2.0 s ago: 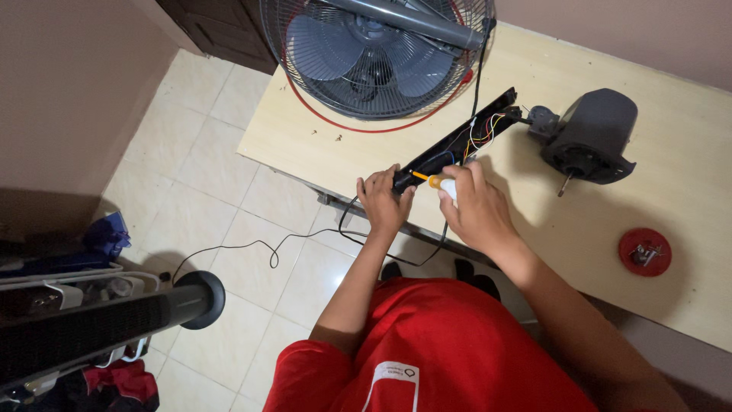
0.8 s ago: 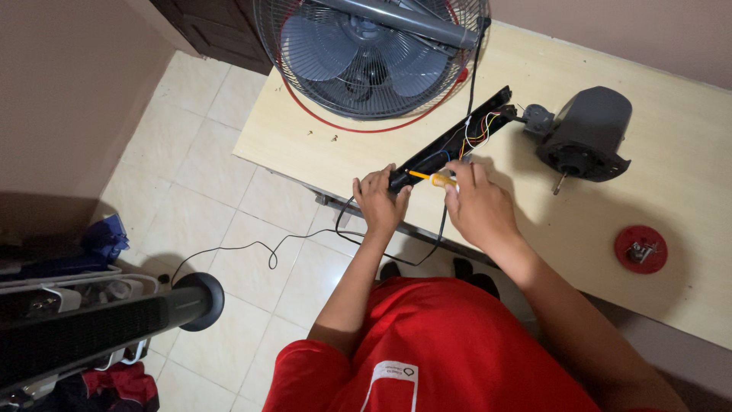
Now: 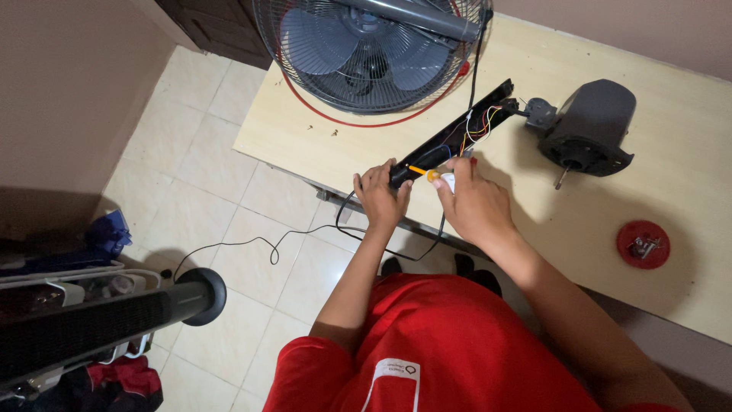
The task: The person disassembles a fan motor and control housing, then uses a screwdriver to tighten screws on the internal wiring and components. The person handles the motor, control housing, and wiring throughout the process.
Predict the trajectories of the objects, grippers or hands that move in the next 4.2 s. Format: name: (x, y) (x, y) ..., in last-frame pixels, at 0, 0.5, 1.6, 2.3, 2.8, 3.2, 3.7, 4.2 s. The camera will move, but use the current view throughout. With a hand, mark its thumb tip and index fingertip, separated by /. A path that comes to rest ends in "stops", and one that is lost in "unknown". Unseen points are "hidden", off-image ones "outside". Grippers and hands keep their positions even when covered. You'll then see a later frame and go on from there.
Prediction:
yellow and white screwdriver: (432, 176) (431, 177) (430, 175) (432, 171) (429, 168) (431, 165) (438, 162) (445, 177)
right hand: (440, 186)/(453, 166) (440, 179)/(448, 171) (446, 188)/(451, 166) (444, 187)/(447, 163) (433, 172)/(446, 147) (436, 177)/(431, 145) (455, 177)/(451, 144) (457, 187)/(465, 174)

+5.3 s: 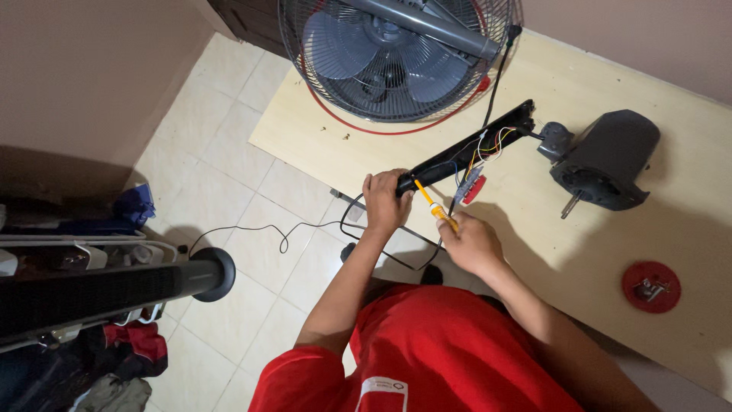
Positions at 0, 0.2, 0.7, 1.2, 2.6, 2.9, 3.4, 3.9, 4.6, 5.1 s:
yellow and white screwdriver: (437, 211) (441, 205) (437, 209) (439, 206) (473, 248) (459, 248) (458, 252) (462, 251) (450, 233) (441, 219)
small screw: (324, 128) (324, 128) (324, 128) (324, 128) hidden (390, 187) (415, 201) (414, 202) (419, 190) (410, 176)
left hand: (410, 193)/(405, 172) (411, 193)/(405, 170) (411, 192)/(405, 170) (411, 192)/(406, 170) (325, 134)/(325, 134) (384, 186)/(389, 180) (407, 200)/(414, 194) (410, 202)/(416, 195) (414, 192)/(423, 192) (415, 191)/(418, 183)
right hand: (441, 221)/(452, 229) (454, 209)/(445, 225) (440, 219)/(446, 213) (448, 209)/(436, 215) (484, 263)/(473, 259) (470, 265)/(458, 256) (469, 272)/(459, 256) (472, 272)/(464, 254) (454, 251)/(458, 231) (447, 237)/(449, 218)

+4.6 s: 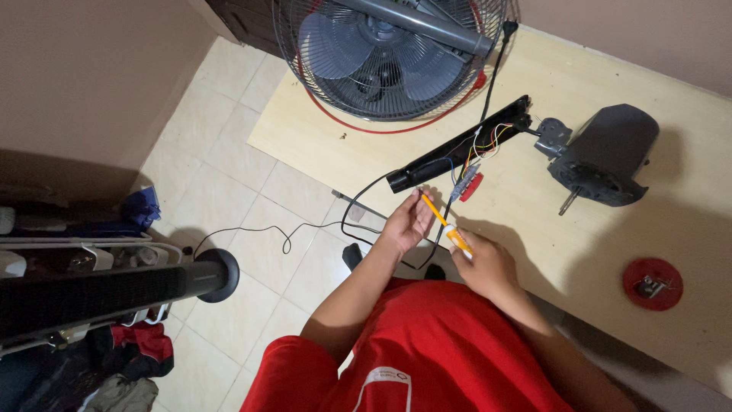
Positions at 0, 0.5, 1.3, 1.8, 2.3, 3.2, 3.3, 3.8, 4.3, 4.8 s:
yellow and white screwdriver: (451, 231) (441, 218) (436, 210) (431, 204) (430, 200) (424, 194) (425, 194) (426, 199) (427, 195) (425, 193)
small screw: (419, 189) (410, 176) (406, 172) (405, 167) (399, 170) (391, 172) (393, 172) (389, 173) hidden hidden
left hand: (415, 191)/(424, 191) (416, 190)/(418, 182) (417, 189)/(430, 188) (420, 191)/(430, 194) (420, 193)/(435, 196) (419, 197)/(437, 189) (422, 196)/(437, 193) (421, 192)/(440, 194) (433, 183)/(444, 191) (424, 195)/(441, 190)
right hand: (454, 248)/(457, 229) (447, 235)/(449, 216) (439, 222)/(443, 215) (437, 225)/(447, 205) (434, 222)/(444, 203) (427, 214)/(437, 193) (427, 213)/(438, 192) (430, 219)/(445, 206) (435, 228)/(445, 200) (440, 209)/(458, 220)

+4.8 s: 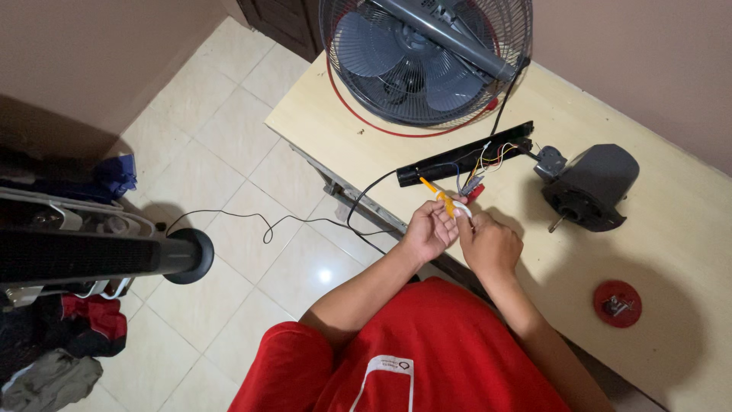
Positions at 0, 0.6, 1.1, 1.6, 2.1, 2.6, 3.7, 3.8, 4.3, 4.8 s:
yellow and white screwdriver: (444, 199) (444, 198) (444, 196) (446, 196) (448, 195) (445, 189) (443, 185) (446, 184) (445, 183) (442, 200)
left hand: (440, 202)/(457, 199) (441, 199)/(461, 200) (444, 191)/(455, 200) (443, 201)/(464, 198) (443, 191)/(460, 198) (441, 192)/(457, 193) (439, 191)/(450, 194) (440, 189)/(448, 196) (423, 185)/(412, 154) (417, 185)/(409, 159)
right hand: (459, 215)/(473, 228) (455, 219)/(470, 215) (455, 229)/(470, 203) (458, 211)/(474, 221) (455, 218)/(466, 194) (449, 200)/(473, 206) (450, 209)/(461, 183) (454, 208)/(458, 183) (449, 203)/(457, 183) (448, 209)/(460, 211)

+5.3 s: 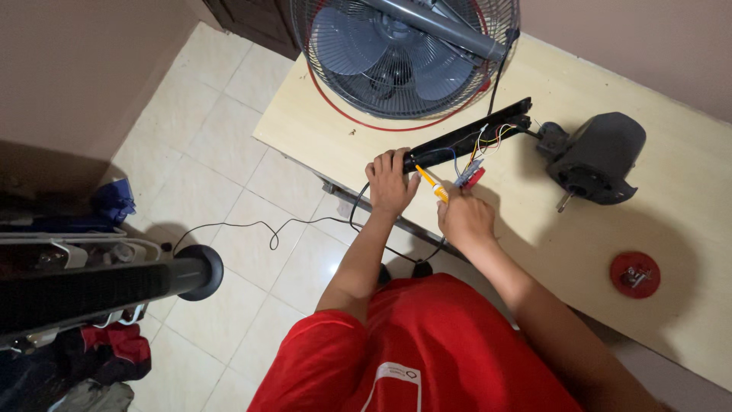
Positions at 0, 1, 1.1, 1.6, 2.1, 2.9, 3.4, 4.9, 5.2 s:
yellow and white screwdriver: (439, 191) (441, 203) (441, 201) (463, 224) (501, 252) (541, 254) (538, 252) (564, 221) (565, 219)
long black control housing: (464, 140) (469, 144) (469, 143) (463, 142) (467, 143) (479, 140) (478, 138) (488, 140) (478, 142)
left hand: (419, 176)/(405, 148) (422, 182)/(408, 155) (422, 182)/(407, 155) (419, 178)/(393, 145) (413, 177)/(407, 149) (434, 186)/(415, 160) (451, 196)/(436, 166) (451, 158)/(438, 131) (458, 97)/(440, 60)
right hand: (440, 204)/(453, 198) (449, 207)/(437, 217) (452, 205)/(436, 214) (474, 230)/(455, 235) (508, 263)/(488, 264) (540, 265)/(518, 263) (527, 263)/(524, 261) (543, 234)/(559, 218) (546, 233)/(568, 217)

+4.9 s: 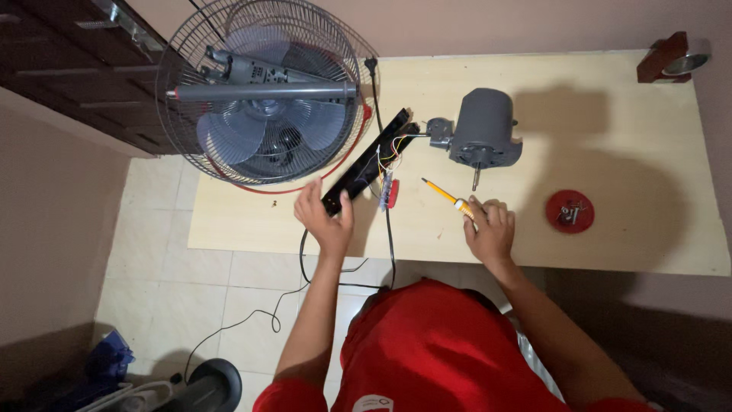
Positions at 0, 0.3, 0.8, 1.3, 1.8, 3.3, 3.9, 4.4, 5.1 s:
gray fan stand tube: (263, 92) (263, 92) (269, 89) (271, 96) (272, 94) (273, 107) (261, 97) (267, 92) (267, 92)
gray control housing cover: (274, 74) (274, 74) (274, 74) (274, 74) (274, 74) (275, 83) (299, 43) (361, 138) (413, 170)
left hand: (344, 194)/(318, 178) (319, 144)/(286, 124) (319, 113)/(303, 77) (312, 95)/(318, 84) (313, 98)/(320, 87) (317, 129)/(306, 99) (302, 107)/(274, 81) (350, 136)/(355, 126) (369, 162)/(401, 147)
right hand: (466, 217)/(469, 197) (468, 215)/(477, 193) (477, 217)/(484, 196) (480, 220)/(486, 201) (477, 215)/(492, 192) (327, 74)/(331, 73) (377, 82)/(381, 79) (420, 192)/(418, 183) (442, 239)/(474, 204)

